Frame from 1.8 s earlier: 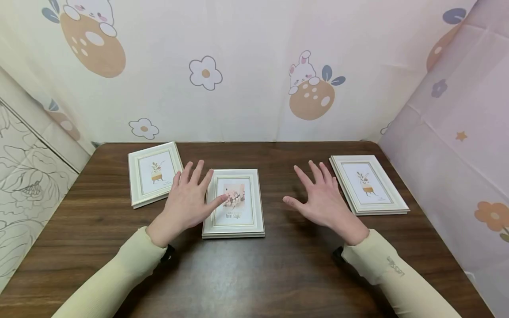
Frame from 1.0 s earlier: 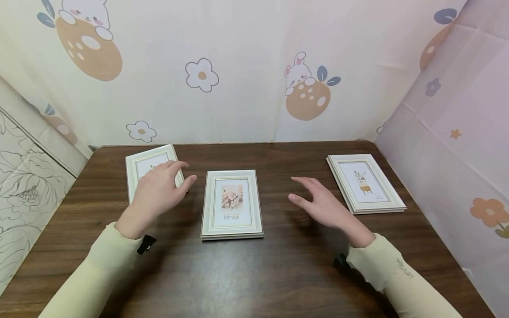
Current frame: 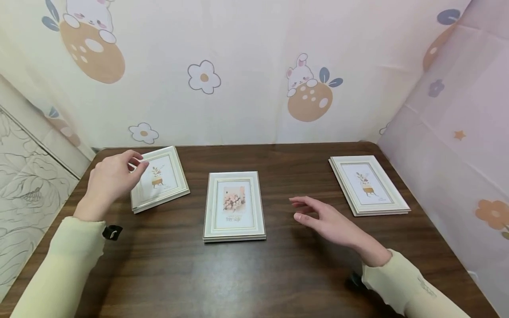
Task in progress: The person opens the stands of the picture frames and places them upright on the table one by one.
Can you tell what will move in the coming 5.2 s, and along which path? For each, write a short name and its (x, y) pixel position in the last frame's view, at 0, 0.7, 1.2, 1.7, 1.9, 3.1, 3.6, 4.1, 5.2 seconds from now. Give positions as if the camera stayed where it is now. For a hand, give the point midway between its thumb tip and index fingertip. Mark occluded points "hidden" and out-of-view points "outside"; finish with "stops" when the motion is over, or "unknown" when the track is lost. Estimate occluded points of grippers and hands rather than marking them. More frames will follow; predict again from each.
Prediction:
left hand: (150, 160) (134, 162) (130, 156) (133, 157) (135, 158) (140, 161) (135, 154) (132, 150) (124, 149)
right hand: (299, 208) (307, 205) (312, 201) (307, 215) (306, 217) (308, 220) (311, 213) (315, 205) (324, 188)

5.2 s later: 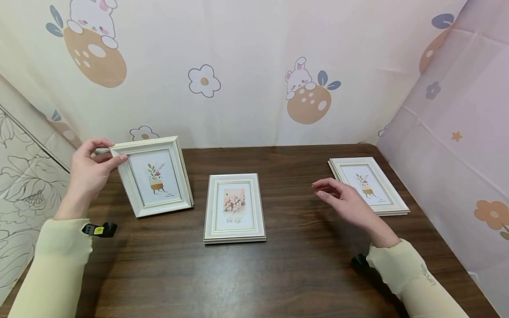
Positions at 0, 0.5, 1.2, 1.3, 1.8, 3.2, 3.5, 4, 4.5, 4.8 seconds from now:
white picture frame with potted plant print: (155, 177) (155, 178) (153, 179) (153, 179) (153, 178) (184, 185) (190, 187) (195, 190) (199, 196) (202, 200)
left hand: (125, 152) (126, 153) (123, 152) (121, 151) (120, 146) (157, 144) (163, 144) (172, 144) (180, 145) (187, 148)
right hand: (324, 190) (330, 183) (337, 179) (337, 179) (330, 186) (300, 208) (291, 213) (278, 210) (265, 208) (253, 208)

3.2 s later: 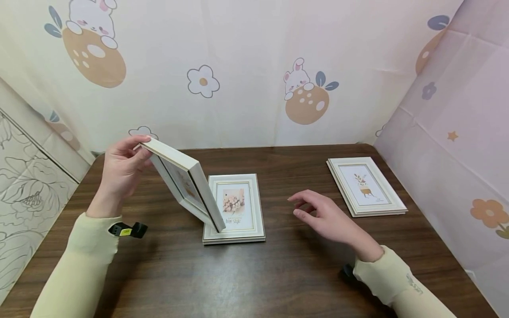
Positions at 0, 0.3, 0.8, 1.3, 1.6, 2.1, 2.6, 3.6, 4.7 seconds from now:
white picture frame with potted plant print: (184, 185) (190, 187) (195, 190) (198, 196) (201, 200) (208, 210) (209, 212) (206, 205) (202, 209)
left hand: (156, 144) (163, 143) (171, 143) (180, 144) (186, 148) (196, 156) (200, 156) (198, 148) (198, 151)
right hand: (299, 208) (291, 212) (277, 209) (264, 208) (253, 207) (236, 207) (227, 212) (231, 208) (239, 208)

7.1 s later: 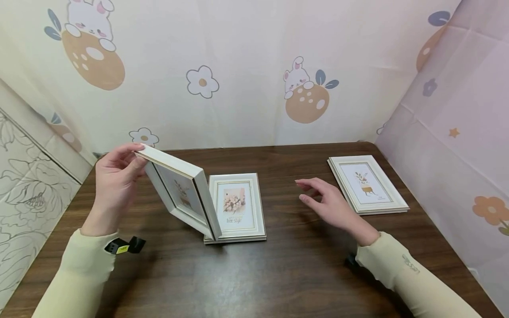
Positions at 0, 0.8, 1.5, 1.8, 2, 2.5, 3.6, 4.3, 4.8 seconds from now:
white picture frame with potted plant print: (181, 190) (164, 172) (160, 159) stops
left hand: (150, 151) (128, 141) (127, 133) (130, 131) (131, 132) (127, 132) (157, 152) (200, 174) (212, 176)
right hand: (305, 190) (302, 200) (302, 203) (302, 203) (304, 202) (306, 201) (316, 189) (327, 181) (327, 185)

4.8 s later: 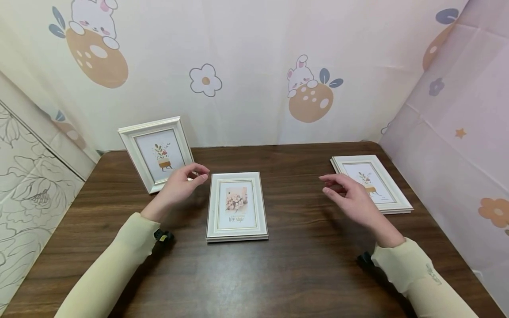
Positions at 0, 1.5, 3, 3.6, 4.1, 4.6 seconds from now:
left hand: (214, 175) (226, 176) (224, 169) (223, 166) (219, 161) (214, 157)
right hand: (330, 184) (310, 211) (318, 199) (320, 196) (318, 198) (313, 204)

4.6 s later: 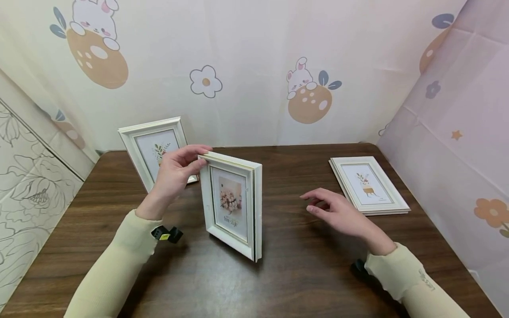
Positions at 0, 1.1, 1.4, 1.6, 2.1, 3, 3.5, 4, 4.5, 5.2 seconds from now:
white picture frame with pink bouquet print: (231, 206) (217, 215) (217, 218) (219, 219) (225, 218) (223, 217) (223, 217) (226, 218) (229, 219) (234, 212)
right hand: (312, 204) (283, 230) (274, 222) (264, 219) (245, 222) (253, 217) (263, 212) (264, 213) (265, 215) (287, 210)

